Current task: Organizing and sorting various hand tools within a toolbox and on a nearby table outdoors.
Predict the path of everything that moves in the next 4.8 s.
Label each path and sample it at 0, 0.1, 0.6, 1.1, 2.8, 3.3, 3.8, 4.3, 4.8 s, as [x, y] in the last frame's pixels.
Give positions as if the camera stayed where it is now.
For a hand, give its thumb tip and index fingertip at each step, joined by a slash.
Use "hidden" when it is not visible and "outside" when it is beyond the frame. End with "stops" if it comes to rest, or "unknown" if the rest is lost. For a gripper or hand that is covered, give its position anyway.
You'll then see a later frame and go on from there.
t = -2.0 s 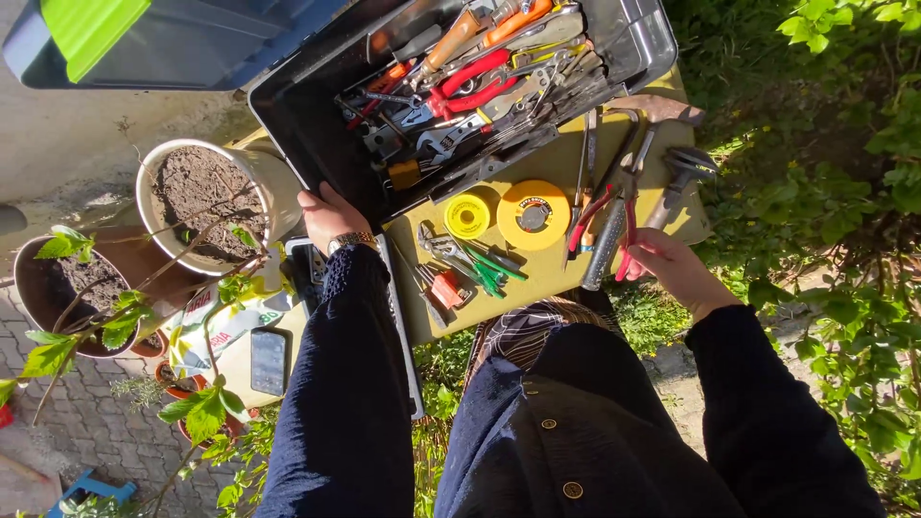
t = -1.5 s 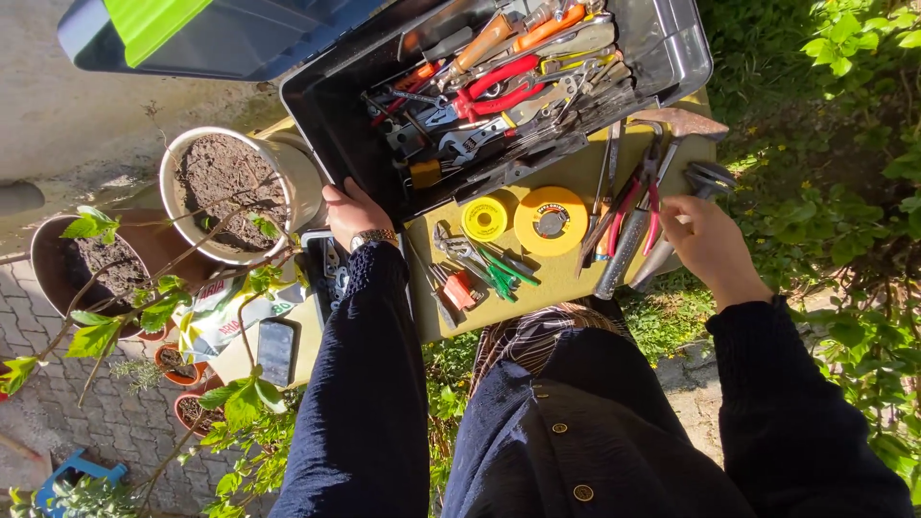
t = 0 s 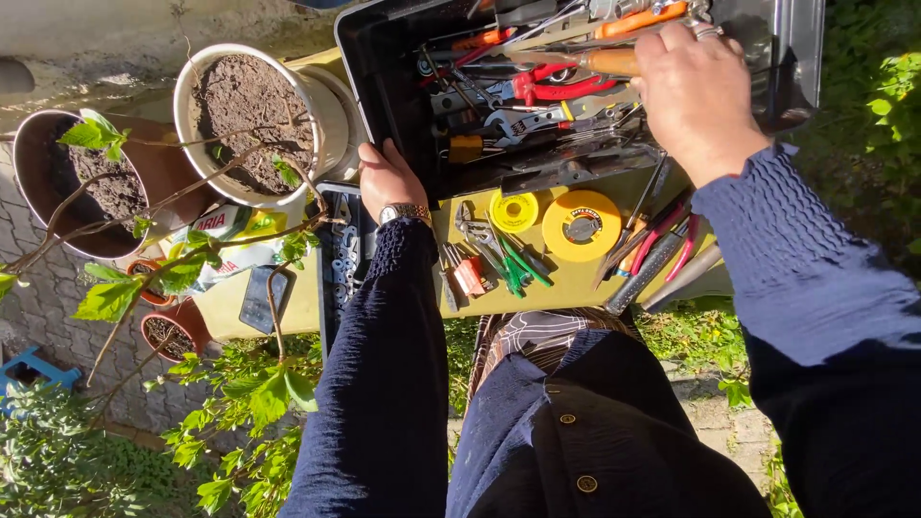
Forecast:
wooden-handled blade tool: [590, 60] [634, 77] [702, 261] [673, 268] stops
silver open-ended wrench: hidden hidden hidden hidden hidden [634, 161] [485, 239] [491, 222] [491, 222]
right hand: [643, 84]/[651, 57] [688, 118]/[703, 80] [694, 312]/[692, 309] [671, 296]/[704, 282] unknown

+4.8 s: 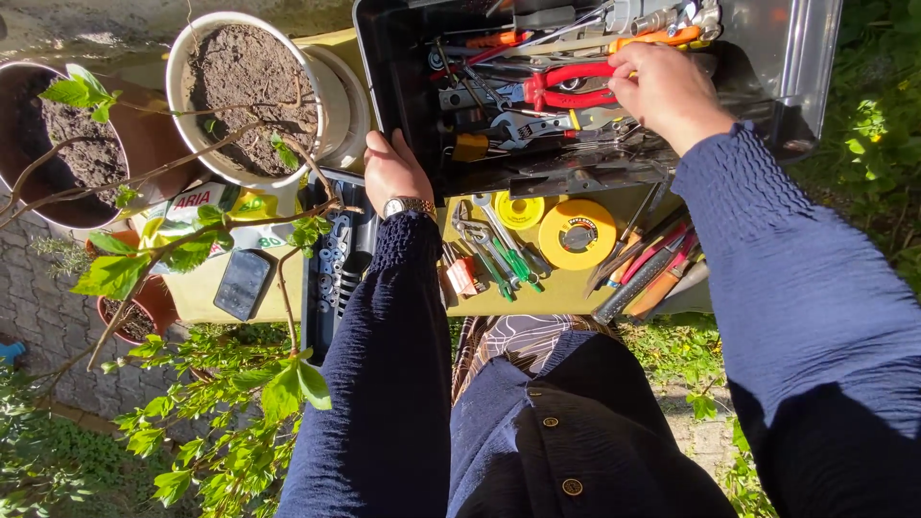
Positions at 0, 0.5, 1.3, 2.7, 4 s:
right hand: [612, 85]/[612, 67] [604, 73]/[592, 61] [691, 96]/[691, 96] [574, 180]/[571, 174] unknown

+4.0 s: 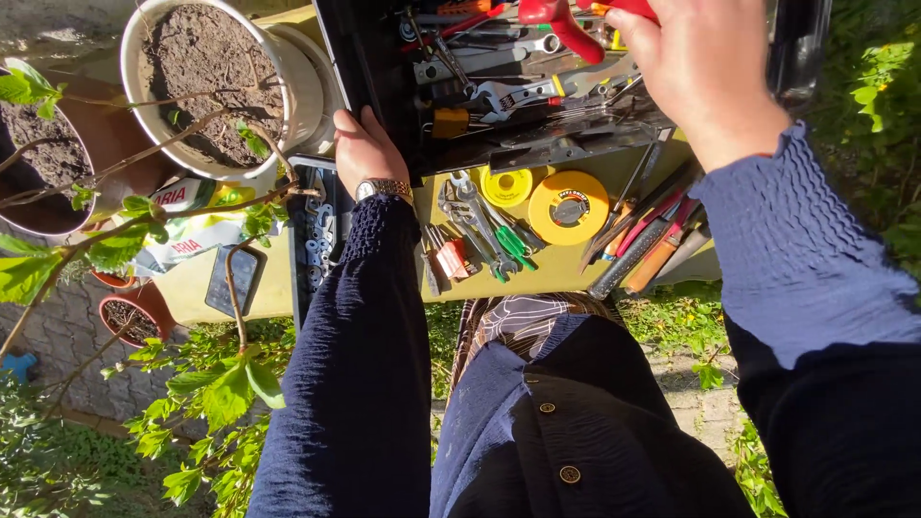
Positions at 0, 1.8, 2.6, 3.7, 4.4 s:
grey-handled screwdriver: hidden hidden [647, 48] [546, 283] [517, 254]

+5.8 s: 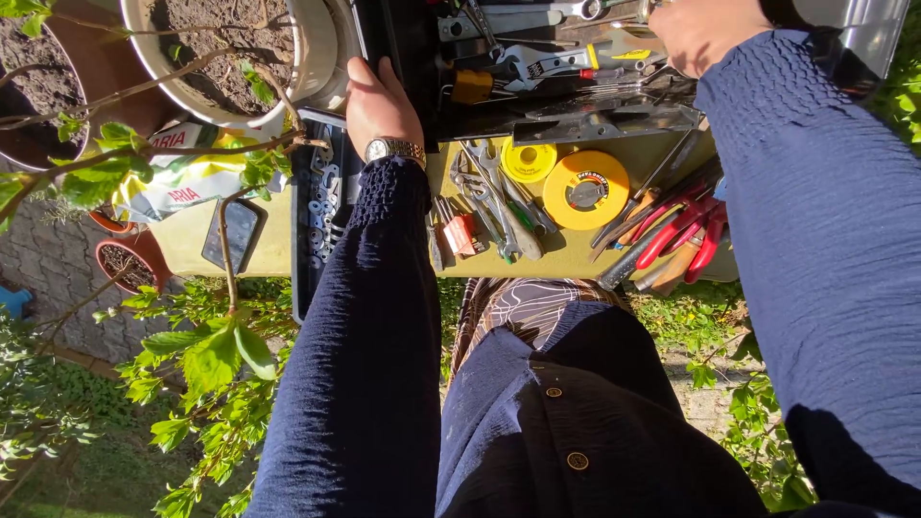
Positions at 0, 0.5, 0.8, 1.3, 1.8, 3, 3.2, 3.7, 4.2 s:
small dark screwdriver: hidden hidden [565, 224] [525, 240] hidden hidden hidden hidden hidden
flat grey metal tool: [623, 45] [623, 45] [623, 45] [623, 45] [623, 45] [631, 51] [631, 53] [597, 117] [498, 232]
right hand: [678, 41]/[680, 42] [737, 51]/[755, 45] [586, 240]/[593, 224] [512, 264]/[503, 245] [633, 182]/[609, 149] [674, 52]/[667, 37] [673, 69]/[668, 49] [619, 152]/[616, 138] [516, 259]/[512, 237]

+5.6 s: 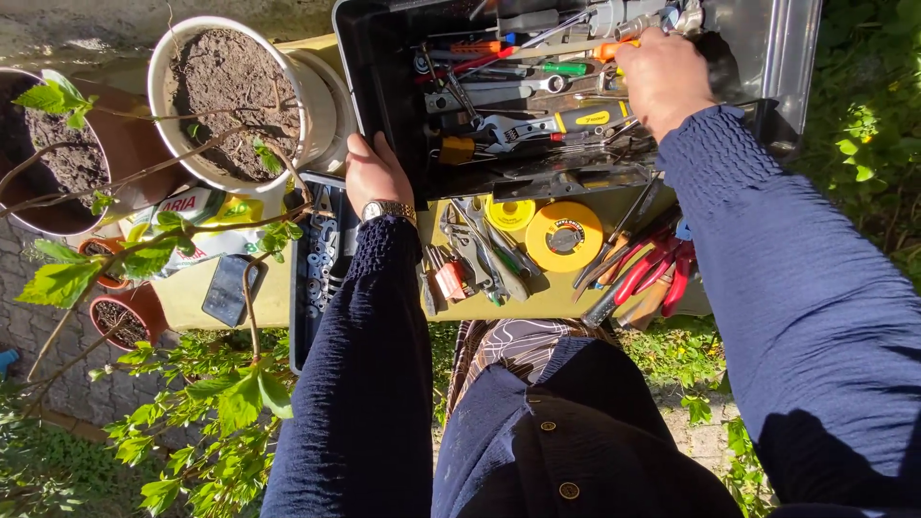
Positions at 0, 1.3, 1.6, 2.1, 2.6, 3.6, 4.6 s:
yellow utility knife: hidden [500, 289] [510, 278] [496, 241] stops
orange-handled pliers: [613, 50] hidden hidden hidden [619, 57] [714, 159] [711, 260]
left hand: [377, 134]/[368, 149] [383, 131]/[373, 143] [380, 132]/[371, 144] [379, 133]/[370, 146] [374, 138]/[365, 151] [380, 138]/[370, 153] [376, 137]/[356, 133]
right hand: [638, 81]/[627, 59] [520, 292]/[523, 288] [525, 298]/[527, 289] [547, 279]/[537, 262] [656, 85]/[668, 57] [746, 212]/[729, 202] [751, 296]/[751, 290]

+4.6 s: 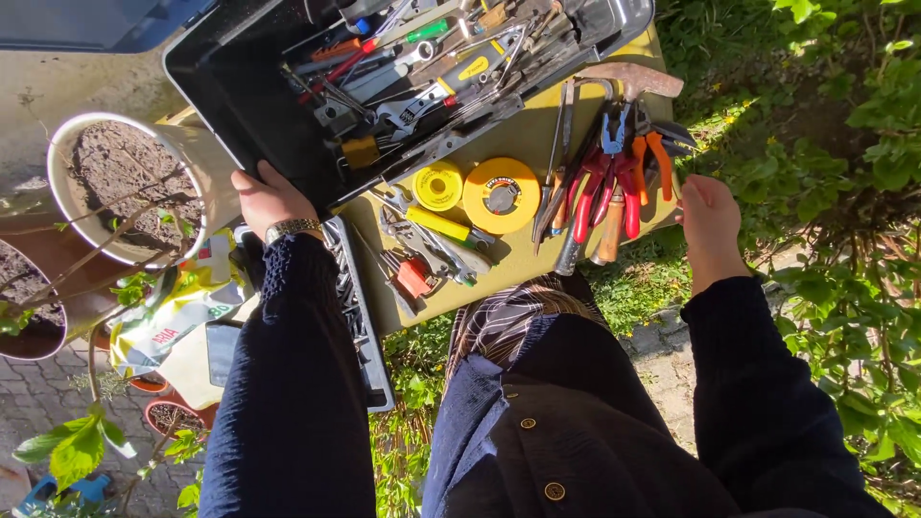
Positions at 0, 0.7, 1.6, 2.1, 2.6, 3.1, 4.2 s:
silver socket wrench: hidden hidden outside [564, 160] [486, 205] [418, 209] [418, 209]
left hand: [263, 167]/[244, 170] [253, 168]/[254, 185] stops

